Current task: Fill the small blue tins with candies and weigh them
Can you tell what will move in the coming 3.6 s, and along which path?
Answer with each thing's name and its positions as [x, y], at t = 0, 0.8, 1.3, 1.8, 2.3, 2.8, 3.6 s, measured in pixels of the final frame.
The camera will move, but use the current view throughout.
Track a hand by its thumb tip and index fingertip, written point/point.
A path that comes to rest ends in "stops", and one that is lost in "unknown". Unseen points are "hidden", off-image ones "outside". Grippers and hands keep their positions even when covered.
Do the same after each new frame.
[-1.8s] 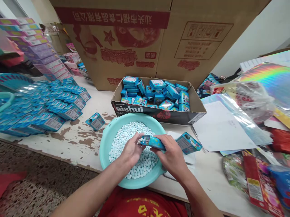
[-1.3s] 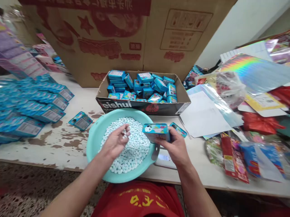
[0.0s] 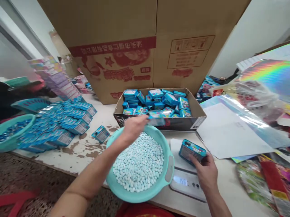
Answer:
small blue tin: [192, 152] [190, 150] [190, 149] [158, 142] [155, 143] [194, 149] [190, 152]
small blue tin: [155, 119] [92, 132] stops
right hand: [192, 154]/[199, 152] [232, 176]/[235, 174] [192, 156]/[198, 149] [165, 144]/[158, 139] [160, 146]/[154, 139] [191, 151]/[198, 147] [229, 178]/[232, 177]

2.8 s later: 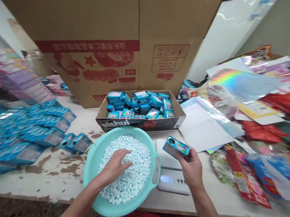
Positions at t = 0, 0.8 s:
left hand: [130, 161]/[132, 152] [133, 165]/[135, 158]
right hand: [175, 151]/[180, 145] [205, 169]/[207, 168]

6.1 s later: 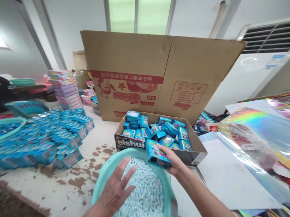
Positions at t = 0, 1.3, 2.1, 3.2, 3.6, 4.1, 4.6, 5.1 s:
small blue tin: hidden [153, 180] [144, 198] [144, 194] [145, 192] [157, 181] [153, 187] [143, 197]
left hand: [130, 181]/[137, 169] [139, 209]/[140, 203] [138, 163]/[135, 167] [142, 163]/[141, 170] [139, 162]/[139, 165] outside/[154, 213] [133, 189]/[133, 187] [135, 161]/[132, 170]

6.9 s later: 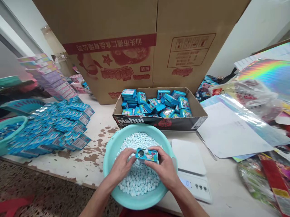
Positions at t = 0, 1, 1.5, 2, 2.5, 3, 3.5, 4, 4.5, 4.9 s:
small blue tin: [147, 156] [148, 145] [150, 150] [155, 146] [156, 141] [164, 143] [187, 146] stops
small blue tin: hidden hidden hidden hidden hidden hidden [151, 105] [152, 103] [153, 155] [156, 153]
left hand: [138, 155]/[139, 153] [133, 145]/[139, 147] [135, 144]/[139, 146] [141, 145]/[142, 146] [138, 143]/[142, 147] [145, 148]/[147, 153] [150, 105]/[149, 103] [151, 101]/[149, 103] [151, 148]/[146, 150] [143, 170]/[137, 161]
right hand: [147, 159]/[149, 150] [145, 156]/[137, 153] [152, 152]/[150, 144] [152, 153]/[145, 149] [154, 154]/[147, 151] [164, 146]/[168, 137] [187, 146]/[191, 142] [200, 149]/[218, 142] [148, 158]/[152, 145] [151, 157]/[156, 146]

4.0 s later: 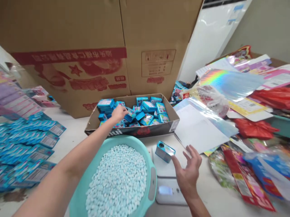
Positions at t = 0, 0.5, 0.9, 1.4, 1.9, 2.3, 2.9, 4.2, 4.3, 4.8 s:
small blue tin: [129, 114] [129, 175] [133, 171] [133, 174] [125, 183] [122, 186] [121, 184] [133, 169] [131, 170] [123, 180]
left hand: [128, 112]/[127, 114] [126, 168]/[121, 171] [123, 193]/[118, 182] [123, 192]/[121, 186] [112, 157]/[110, 159] [111, 156]/[110, 164] [112, 158]/[112, 159] [132, 216]/[136, 198] [123, 210]/[127, 199] [107, 154]/[108, 155]
right hand: [174, 156]/[187, 146] [124, 180]/[127, 163] [127, 177]/[132, 163] [128, 177]/[132, 167] [119, 191]/[121, 179] [116, 190]/[119, 178] [116, 190]/[116, 177] [126, 172]/[131, 162] [126, 174]/[130, 165] [119, 184]/[121, 173]

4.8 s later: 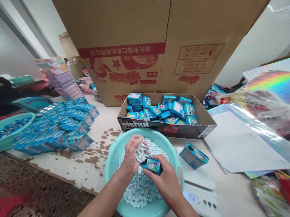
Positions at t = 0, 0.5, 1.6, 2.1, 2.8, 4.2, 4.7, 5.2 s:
small blue tin: [194, 156] [194, 156] [194, 156] [194, 156] [194, 156] [194, 156] [194, 156] [192, 140]
small blue tin: [151, 165] [152, 165] [157, 163] [152, 165] [150, 167] [151, 166] [151, 167] [214, 179]
left hand: [142, 137]/[141, 139] [144, 136]/[144, 145] [148, 132]/[144, 139] [141, 146]/[140, 148] [191, 140]/[183, 141] [161, 151]/[155, 151] [164, 147]/[167, 147] [194, 143]/[193, 136]
right hand: [147, 167]/[149, 159] [147, 167]/[148, 158] [152, 168]/[156, 158] [145, 174]/[152, 159] [144, 177]/[149, 162] [145, 176]/[151, 161] [145, 177]/[151, 162] [208, 187]/[207, 168]

